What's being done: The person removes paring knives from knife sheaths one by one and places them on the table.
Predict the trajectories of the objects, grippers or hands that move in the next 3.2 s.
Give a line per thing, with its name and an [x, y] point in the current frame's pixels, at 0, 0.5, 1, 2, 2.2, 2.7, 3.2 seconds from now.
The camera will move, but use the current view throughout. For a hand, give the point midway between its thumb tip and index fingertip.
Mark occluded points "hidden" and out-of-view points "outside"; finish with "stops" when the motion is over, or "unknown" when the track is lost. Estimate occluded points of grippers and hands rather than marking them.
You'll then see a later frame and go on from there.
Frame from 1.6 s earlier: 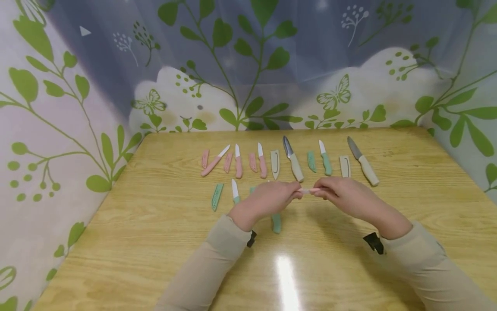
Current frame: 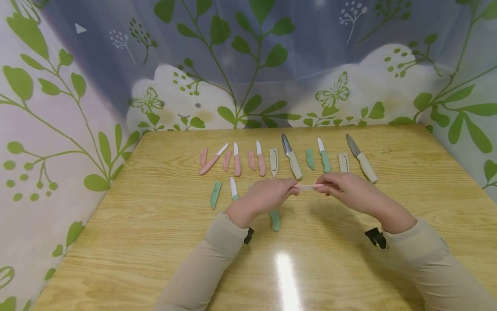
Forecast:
pink paring knife with white blade: [318, 187] [319, 186] [322, 185] [333, 171] [330, 177] [325, 199] hidden
pink knife sheath: [294, 187] [293, 187] [291, 186] [282, 175] [283, 179] [286, 195] hidden
left hand: [294, 192] [293, 191] [293, 189] [284, 174] [286, 179] [287, 183] unknown
right hand: [314, 189] [315, 188] [317, 186] [325, 173] [322, 177] [317, 193] unknown

